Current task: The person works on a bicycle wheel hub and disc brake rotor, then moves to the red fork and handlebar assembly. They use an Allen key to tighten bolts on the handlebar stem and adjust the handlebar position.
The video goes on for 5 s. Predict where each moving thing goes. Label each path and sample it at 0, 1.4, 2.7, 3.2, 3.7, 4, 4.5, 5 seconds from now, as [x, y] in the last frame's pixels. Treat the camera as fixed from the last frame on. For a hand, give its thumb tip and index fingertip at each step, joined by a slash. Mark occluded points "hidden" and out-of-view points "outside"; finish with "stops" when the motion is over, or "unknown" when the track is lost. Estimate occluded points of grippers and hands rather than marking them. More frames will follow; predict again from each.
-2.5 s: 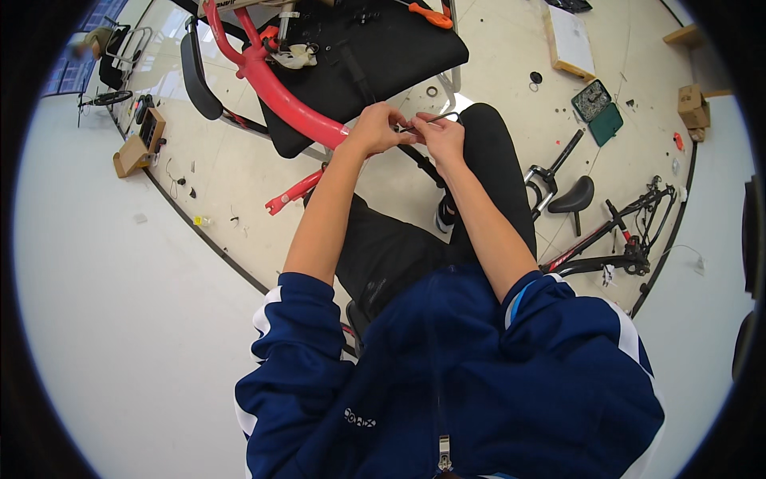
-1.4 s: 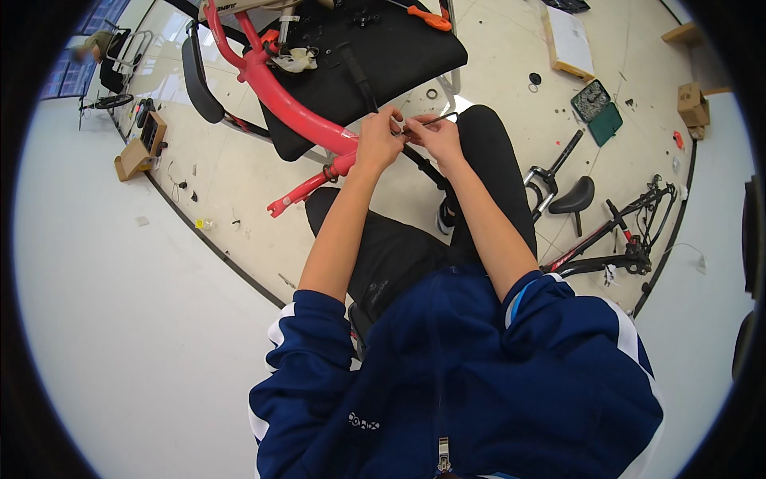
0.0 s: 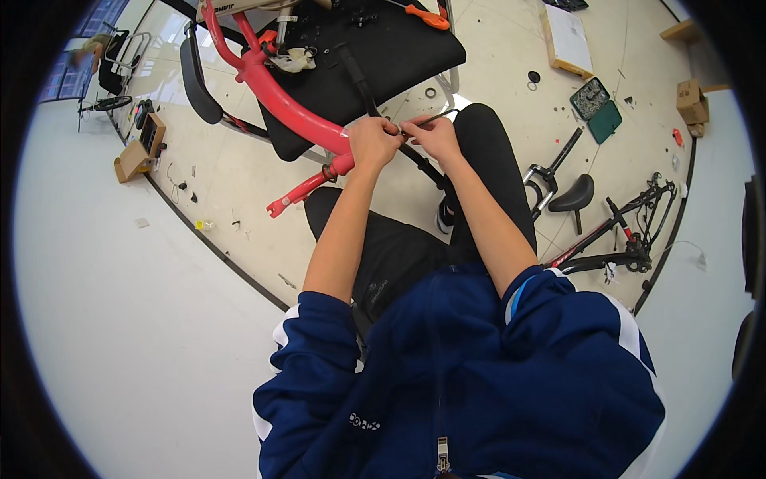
black Allen key: [431, 119] [408, 116] [402, 116] [401, 114] [399, 118] [402, 125] [401, 119] [406, 118]

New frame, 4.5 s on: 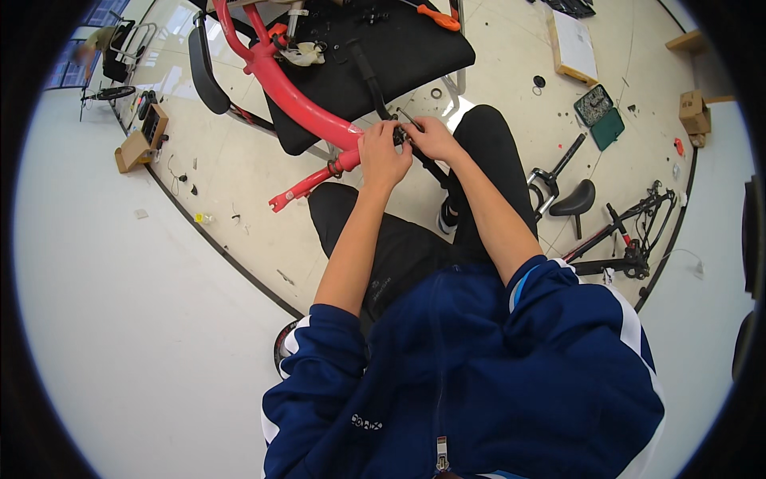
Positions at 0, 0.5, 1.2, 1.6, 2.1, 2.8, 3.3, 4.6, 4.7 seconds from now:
black Allen key: [408, 117] [413, 117] [407, 117] [408, 117] [433, 109] [440, 112] [442, 114] stops
right hand: [402, 125]/[411, 136] [402, 124]/[408, 129] [404, 122]/[415, 125] [404, 129]/[411, 133] [432, 106]/[426, 122] [424, 116]/[425, 113] [427, 118]/[433, 110] [425, 116]/[423, 113] [425, 117]/[423, 114]

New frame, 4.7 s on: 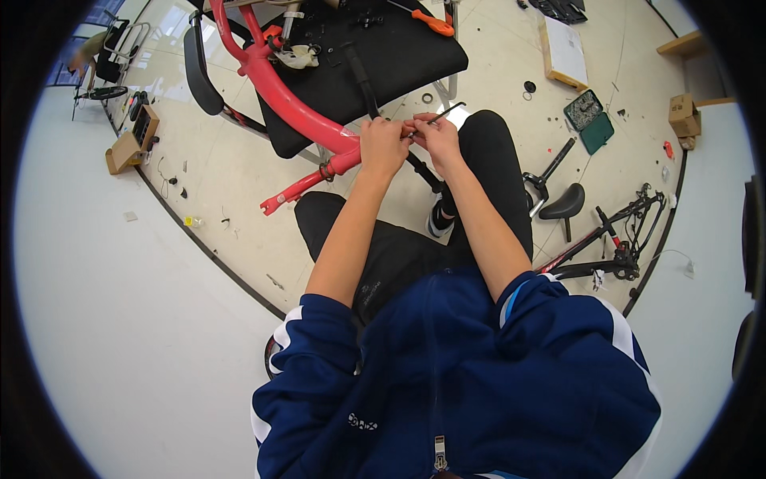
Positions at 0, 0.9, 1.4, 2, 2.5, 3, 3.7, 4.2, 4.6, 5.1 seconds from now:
black Allen key: [439, 116] [457, 102] [414, 65] [379, 43] stops
left hand: [409, 140]/[405, 133] [431, 140]/[430, 123] [344, 87]/[345, 90] [384, 193]/[386, 193] [394, 193]/[393, 194] [389, 192]/[390, 193] [385, 159]/[372, 139] [382, 157]/[377, 134] stops
right hand: [418, 120]/[415, 117] [438, 110]/[434, 110] [400, 73]/[402, 75] [391, 134]/[401, 134] [377, 131]/[392, 117] [398, 123]/[401, 126] [400, 134]/[396, 156] [378, 118]/[386, 134] [388, 123]/[401, 142] [385, 115]/[396, 128]

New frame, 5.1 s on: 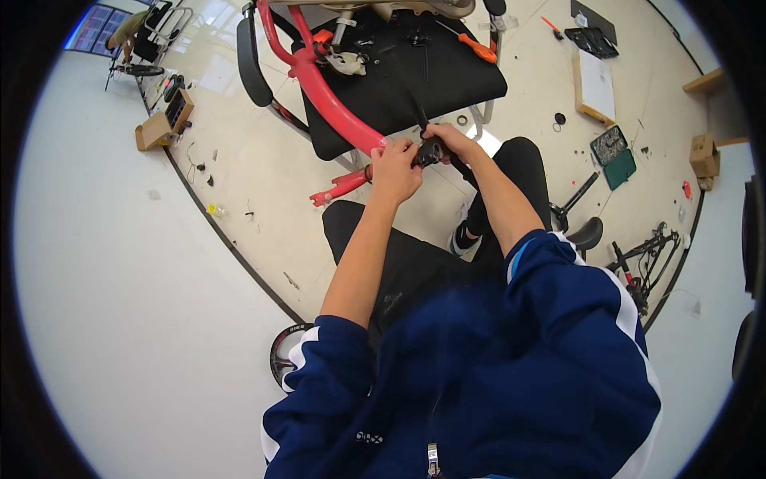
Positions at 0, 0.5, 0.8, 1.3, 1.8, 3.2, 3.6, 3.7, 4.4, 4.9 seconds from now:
black handlebar with stem: [436, 146] [439, 153] [441, 152] [448, 151] [451, 151] [493, 168] [472, 172] [462, 174] [417, 203] [409, 197]
left hand: [418, 169]/[419, 152] [423, 167]/[420, 148] [422, 169]/[419, 151] [424, 168]/[420, 155] [426, 168]/[423, 157] [427, 147]/[420, 147] [418, 157]/[404, 156] [418, 158]/[407, 152] [436, 201]/[433, 181] [422, 195]/[411, 179]
right hand: [425, 131]/[434, 145] [436, 139]/[434, 157] [435, 139]/[440, 155] [444, 135]/[449, 152] [446, 138]/[449, 158] [493, 152]/[486, 173] [472, 154]/[465, 175] [461, 157]/[457, 177] [433, 196]/[425, 190] [453, 210]/[452, 195]

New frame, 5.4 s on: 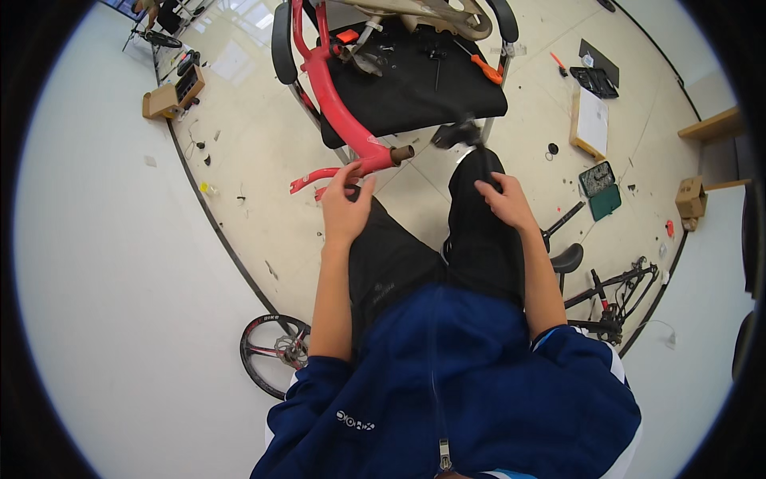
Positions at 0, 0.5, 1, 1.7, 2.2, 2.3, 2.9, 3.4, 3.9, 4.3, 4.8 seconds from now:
black handlebar with stem: [464, 132] [632, 99] [537, 131] [545, 134] [539, 145] [541, 147] [486, 93] [387, 75] stops
red bicycle fork: [334, 172] [334, 172] [334, 172] [334, 172] [334, 172] [334, 172] [334, 172] [334, 172] [334, 172] [335, 176] [318, 180]
left hand: [374, 181]/[360, 165] [368, 199]/[364, 193] [360, 205]/[358, 202] [365, 205]/[363, 203] [365, 207]/[364, 205] [365, 207]/[364, 205] [370, 209]/[368, 207] [363, 215]/[361, 213] [359, 198]/[352, 189] [343, 181]/[333, 175] [318, 180]/[319, 178]
right hand: [478, 182]/[487, 195] [569, 109]/[568, 131] [520, 175]/[525, 187] [530, 178]/[538, 190] [528, 184]/[536, 195] [527, 186]/[534, 197] [503, 149]/[515, 157] [438, 106]/[432, 93] [392, 169]/[401, 149] [393, 171]/[400, 150] [393, 172]/[398, 155]

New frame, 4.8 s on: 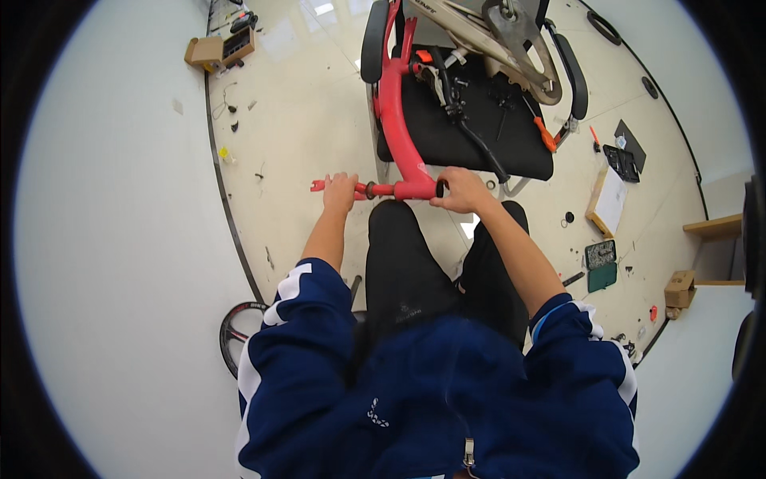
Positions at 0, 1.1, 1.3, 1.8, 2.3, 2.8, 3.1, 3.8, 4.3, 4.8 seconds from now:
red bicycle fork: [360, 188] [354, 195] [355, 197] [337, 182] [277, 203] [309, 237] [321, 200] [448, 187] [454, 186] [461, 193]
red bicycle frame: [394, 129] [387, 126] [396, 117] [397, 116] [399, 134] [392, 120] [403, 127] [415, 132] stops
left hand: [352, 186]/[353, 184] [354, 198]/[349, 194] [347, 201]/[344, 199] [331, 180]/[327, 179] [279, 209]/[269, 218] [318, 245]/[313, 252] [335, 213]/[329, 220] [429, 204]/[424, 197] [437, 203]/[431, 199] [455, 205]/[444, 200]
right hand: [435, 203]/[443, 188] [416, 220]/[428, 203] [416, 222]/[409, 206] [407, 213]/[412, 205] [437, 231]/[438, 226] [426, 200]/[433, 182] [444, 198]/[452, 181] [428, 188]/[435, 176] [436, 183]/[443, 168] [477, 205]/[478, 158]

